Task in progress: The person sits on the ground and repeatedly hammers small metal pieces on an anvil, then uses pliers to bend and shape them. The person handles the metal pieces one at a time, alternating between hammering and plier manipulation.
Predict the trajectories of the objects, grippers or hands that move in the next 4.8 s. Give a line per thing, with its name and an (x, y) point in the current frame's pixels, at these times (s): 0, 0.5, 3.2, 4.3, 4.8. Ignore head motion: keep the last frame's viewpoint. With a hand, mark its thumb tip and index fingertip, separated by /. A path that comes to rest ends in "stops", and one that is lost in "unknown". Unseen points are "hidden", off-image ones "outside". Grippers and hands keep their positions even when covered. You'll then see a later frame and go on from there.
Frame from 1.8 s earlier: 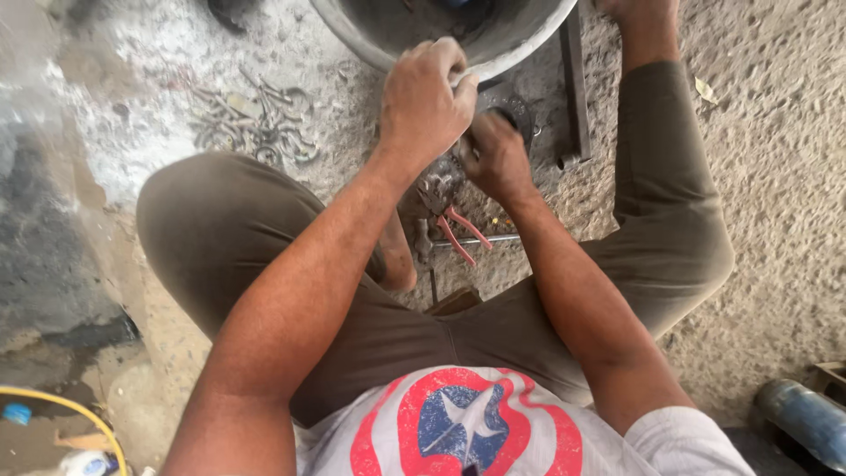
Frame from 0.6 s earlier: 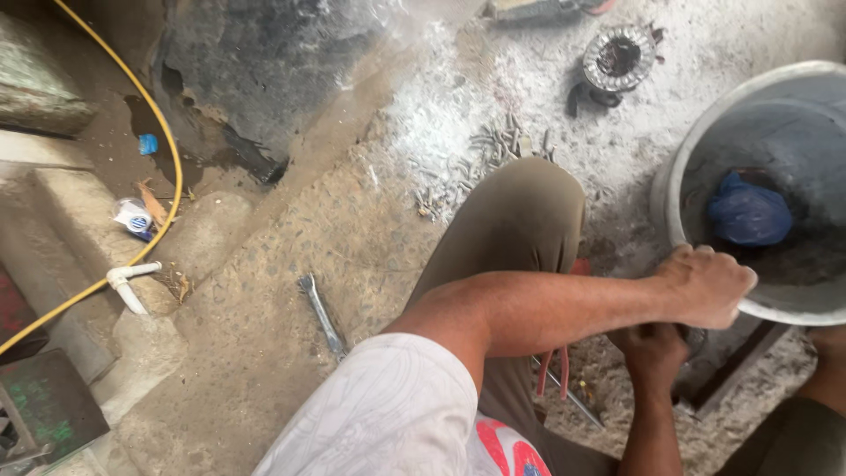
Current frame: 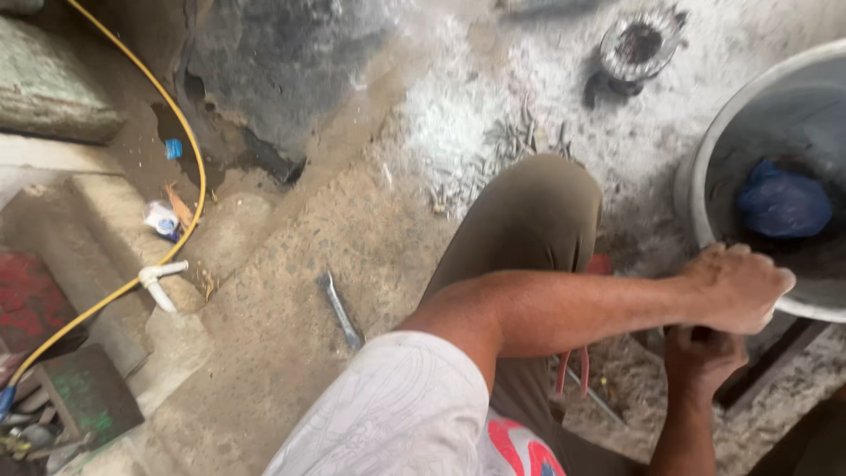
left hand: (754, 304)/(752, 292) (740, 302)/(746, 292) (692, 206)/(698, 190) (712, 309)/(706, 296) (692, 259)/(676, 249)
right hand: (670, 308)/(684, 312) (669, 308)/(688, 310) (595, 218)/(596, 224) (698, 330)/(705, 326) (700, 326)/(709, 337)

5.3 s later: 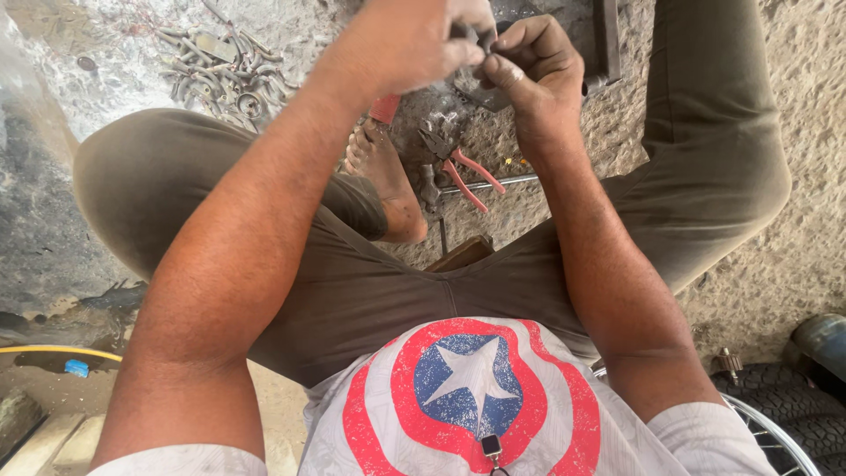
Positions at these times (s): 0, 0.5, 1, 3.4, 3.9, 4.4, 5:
small thin metal piece: (486, 46) (479, 61) (484, 66) (469, 68) (467, 57) stops
left hand: (467, 58)/(469, 40) (465, 72)/(469, 49) (467, 83)/(471, 60) outside unknown
right hand: (490, 61)/(507, 49) (486, 62)/(492, 39) (482, 65)/(489, 61) (478, 68)/(483, 52) (476, 67)/(482, 50) (476, 64)/(484, 43) (474, 65)/(472, 46)

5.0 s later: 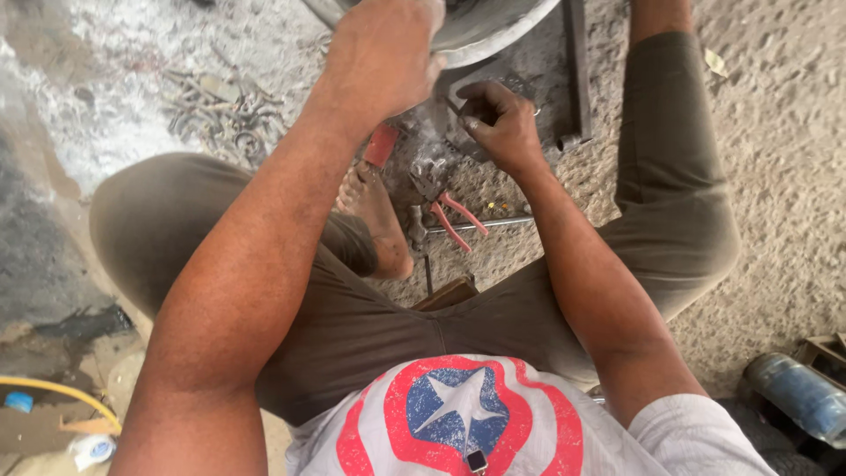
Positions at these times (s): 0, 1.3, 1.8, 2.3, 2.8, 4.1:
red-handled pliers: (440, 204) (440, 204) (440, 204) (440, 204) (432, 195) (469, 150)
small thin metal piece: (455, 108) hidden (461, 93) (452, 88) (471, 86) (457, 39)
left hand: (441, 61)/(423, 31) (442, 76)/(427, 49) (437, 101)/(438, 91) (450, 103)/(454, 89) (469, 105)/(475, 90) (466, 50)/(454, 47)
right hand: (462, 118)/(460, 102) (463, 122)/(461, 116) (470, 102)/(473, 98) (450, 172)/(454, 162) (431, 216)/(442, 203) (446, 173)/(451, 179)

